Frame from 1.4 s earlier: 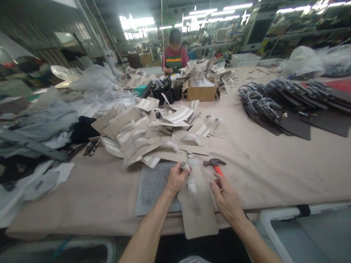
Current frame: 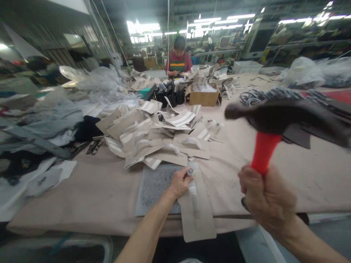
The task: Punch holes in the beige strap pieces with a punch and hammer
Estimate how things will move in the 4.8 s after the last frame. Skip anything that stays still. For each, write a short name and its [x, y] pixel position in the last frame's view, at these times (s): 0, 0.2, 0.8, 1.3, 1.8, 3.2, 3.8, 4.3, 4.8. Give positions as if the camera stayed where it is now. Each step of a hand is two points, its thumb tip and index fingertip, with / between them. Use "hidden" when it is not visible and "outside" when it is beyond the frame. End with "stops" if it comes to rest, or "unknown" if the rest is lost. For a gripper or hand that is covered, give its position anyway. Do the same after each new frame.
red-handled claw hammer: hidden [220, 189] [232, 190] [232, 190] [232, 190] [206, 182] [227, 189] stops
metal hole punch: [190, 173] [189, 175] [189, 172] [169, 159] [177, 169] [183, 174] hidden hidden hidden
beige strap piece: [196, 202] [196, 202] [198, 203] [192, 205] [189, 203] [189, 206] hidden hidden hidden
left hand: [192, 178]/[194, 176] [192, 178]/[195, 175] [193, 177]/[193, 174] [177, 161]/[173, 156] [183, 173]/[182, 169] [184, 178]/[187, 174] unknown

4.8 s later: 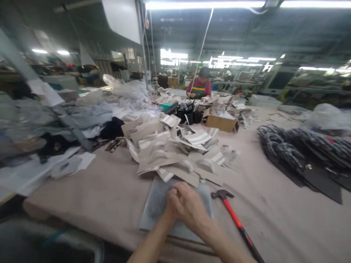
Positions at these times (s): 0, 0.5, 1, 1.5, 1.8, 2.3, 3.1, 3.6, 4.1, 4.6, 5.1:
red-handled claw hammer: [236, 219] [236, 219] [236, 219] [236, 219] [236, 219] [236, 219] [237, 229] [239, 210] [238, 218] [236, 221] [245, 229]
metal hole punch: hidden [181, 189] [179, 189] [180, 185] [184, 187] [194, 189] [196, 191] [198, 195] [197, 197] [200, 195] [182, 174]
beige strap piece: [207, 169] [204, 169] [212, 230] [199, 237] [198, 241] [200, 229] [203, 232] [203, 232] [203, 232] [203, 232] [191, 223]
left hand: [183, 189]/[188, 192] [185, 191]/[183, 188] [184, 190]/[181, 186] [186, 189]/[183, 186] [190, 189]/[187, 186] [201, 194]/[199, 190] [200, 197]/[200, 195] [199, 201]/[202, 199] [199, 201]/[203, 198] [201, 202]/[203, 200] [190, 178]/[187, 176]
right hand: [174, 198]/[171, 191] [206, 163]/[205, 155] [204, 211]/[200, 202] [201, 219]/[194, 211] [193, 221]/[192, 207] [197, 218]/[195, 205] [235, 233]/[236, 234] [234, 213]/[238, 224] [242, 217]/[245, 227] [232, 222]/[231, 218] [207, 222]/[204, 219]

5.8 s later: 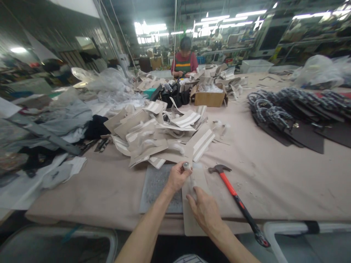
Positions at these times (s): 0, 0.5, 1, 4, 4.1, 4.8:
metal hole punch: [186, 167] [188, 168] [191, 169] hidden hidden [173, 170]
beige strap piece: [176, 152] [176, 152] [176, 152] [176, 152] [176, 152] [197, 182]
right hand: [191, 195]/[192, 190] [225, 189]/[228, 186] [225, 188]/[228, 194] [162, 181]/[158, 176] [177, 164]/[174, 157] [196, 171]/[195, 162]

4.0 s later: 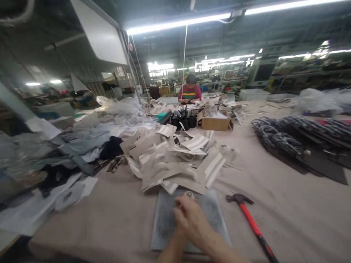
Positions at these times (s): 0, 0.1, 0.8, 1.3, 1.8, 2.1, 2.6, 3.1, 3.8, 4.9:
red-handled claw hammer: [251, 223] [251, 223] [251, 223] [251, 223] [257, 232] [253, 229] [237, 207] [238, 219] [255, 225] [255, 225]
metal hole punch: hidden hidden [186, 197] [198, 191] [198, 193] [199, 195] [204, 198] [204, 201] [203, 198] [198, 193]
beige strap piece: [187, 178] [187, 178] [213, 213] [213, 232] [216, 233] [216, 233] [216, 233] [216, 233] [215, 235] [211, 231]
right hand: [177, 210]/[173, 203] [191, 190]/[187, 182] [211, 200]/[209, 189] [208, 226]/[208, 216] [250, 228]/[254, 228] [247, 227]/[250, 232] [234, 209]/[240, 217] [237, 214]/[240, 223] [220, 233]/[207, 223] [210, 217]/[210, 207]

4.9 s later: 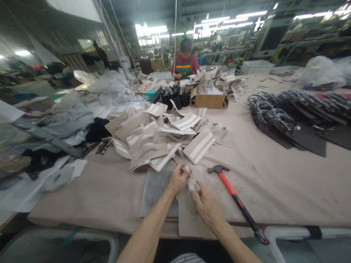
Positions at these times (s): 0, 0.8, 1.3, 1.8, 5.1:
red-handled claw hammer: [233, 194] [226, 186] [240, 156] [224, 187] [232, 192]
left hand: [190, 172]/[189, 168] [191, 175]/[193, 174] stops
right hand: [194, 189]/[196, 181] [222, 184]/[225, 191] [233, 162]/[236, 170] [222, 188]/[224, 194] [172, 170]/[169, 165]

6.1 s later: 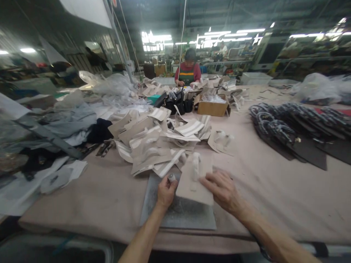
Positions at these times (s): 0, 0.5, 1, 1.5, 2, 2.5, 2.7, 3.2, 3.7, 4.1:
red-handled claw hammer: [236, 203] [236, 203] [236, 203] [235, 206] [229, 204] [228, 208] stops
metal hole punch: [171, 179] [180, 176] [185, 177] [188, 177] [188, 178] [187, 177] [186, 178] [189, 176] [185, 174] [187, 175]
beige strap piece: [196, 178] [195, 212] stops
left hand: [176, 180]/[175, 177] [186, 179]/[183, 175] [191, 180]/[189, 177] [191, 181]/[191, 178] [192, 182]/[192, 178] [189, 181]/[189, 171] [188, 181]/[187, 172] [193, 181]/[192, 174] [191, 177]/[188, 174] [192, 179]/[188, 174]
right hand: [210, 183]/[198, 180] [211, 229]/[197, 222] [226, 217]/[215, 205] [236, 210]/[235, 210] [222, 207]/[227, 210] [221, 209]/[226, 214] stops

